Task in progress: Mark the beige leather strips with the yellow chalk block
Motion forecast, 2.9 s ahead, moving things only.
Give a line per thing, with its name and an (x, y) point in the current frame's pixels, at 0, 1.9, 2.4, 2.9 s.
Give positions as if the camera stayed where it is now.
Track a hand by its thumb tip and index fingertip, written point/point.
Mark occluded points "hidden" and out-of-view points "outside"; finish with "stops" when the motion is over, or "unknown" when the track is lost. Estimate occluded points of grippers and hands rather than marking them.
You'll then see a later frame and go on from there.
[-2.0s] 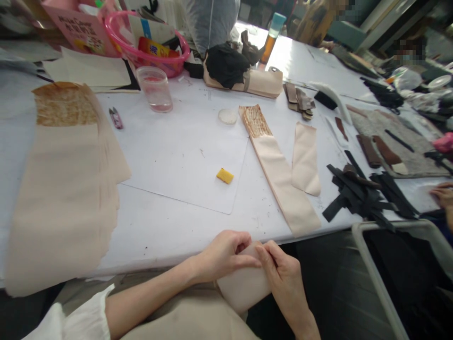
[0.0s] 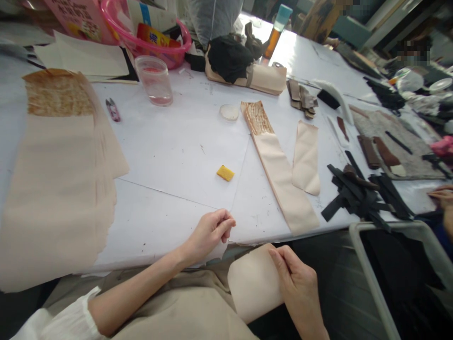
beige leather strip with narrow brown edge: (255, 282) hidden hidden (293, 275)

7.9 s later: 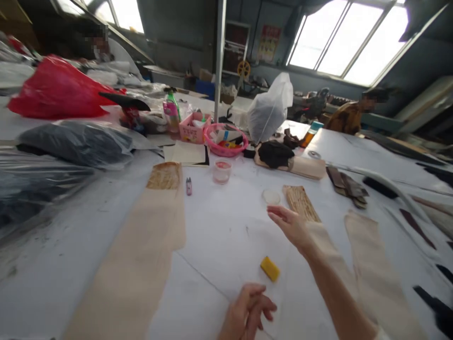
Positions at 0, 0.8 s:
right hand: (269, 214)/(267, 210) outside

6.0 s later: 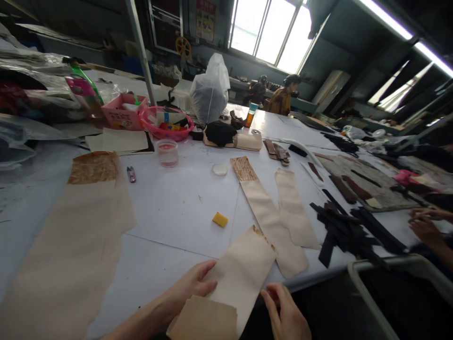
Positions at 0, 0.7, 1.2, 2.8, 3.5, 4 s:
beige leather strip with narrow brown edge: (234, 281) (188, 274) (157, 290) (165, 278) (172, 283) (168, 287)
left hand: (223, 284)/(227, 274) (169, 265)/(183, 255) (152, 282)/(154, 266) (158, 248)/(164, 248) (188, 248)/(190, 230) (188, 251)/(191, 230)
right hand: (263, 291)/(261, 292) (225, 241)/(244, 218) (174, 261)/(165, 251) (182, 247)/(181, 234) (196, 248)/(197, 229) (196, 241)/(202, 224)

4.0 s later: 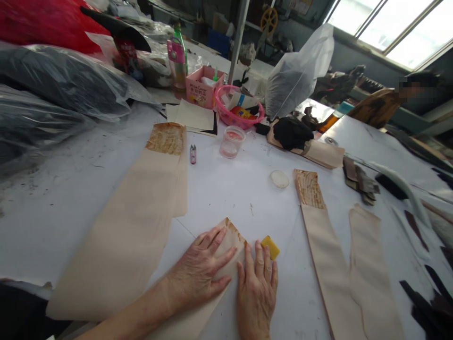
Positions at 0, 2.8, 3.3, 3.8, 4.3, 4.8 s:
beige leather strip with narrow brown edge: (202, 312) (225, 276) (170, 336) outside outside outside
left hand: (230, 276)/(238, 249) (224, 296)/(233, 261) (217, 318)/(234, 280) (225, 308)/(222, 304) (223, 307)/(236, 272) (222, 307)/(234, 274)
right hand: (239, 264)/(248, 244) (240, 130)/(241, 131) unknown

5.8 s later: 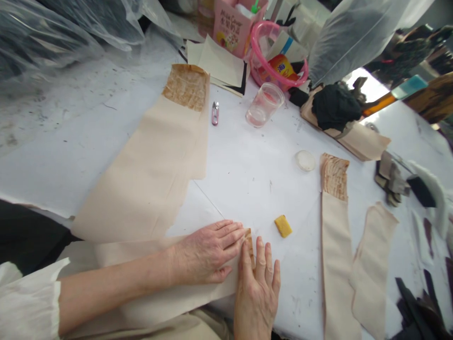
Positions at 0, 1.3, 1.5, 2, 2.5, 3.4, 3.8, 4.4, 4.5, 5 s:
beige leather strip with narrow brown edge: (170, 297) (169, 299) (170, 298) (172, 298) (173, 297) (171, 298) (177, 293) (186, 291) (190, 289) (183, 292)
yellow chalk block: (283, 226) (283, 226) (283, 226) (283, 226) (283, 226) (283, 226) (283, 226) (285, 224) (281, 226) (297, 225)
left hand: (233, 267)/(248, 243) (233, 266)/(246, 241) (233, 266)/(246, 243) (234, 263)/(246, 242) (235, 261)/(247, 239) (237, 257)/(247, 235) (234, 258)/(243, 237) stops
right hand: (246, 264)/(246, 239) (249, 259)/(247, 233) (249, 260)/(246, 235) (248, 254)/(246, 230) (246, 255)/(245, 231) (242, 243)/(243, 220) (249, 247)/(248, 222) (285, 234)/(289, 220) (286, 233)/(291, 223) (300, 230)/(290, 230)

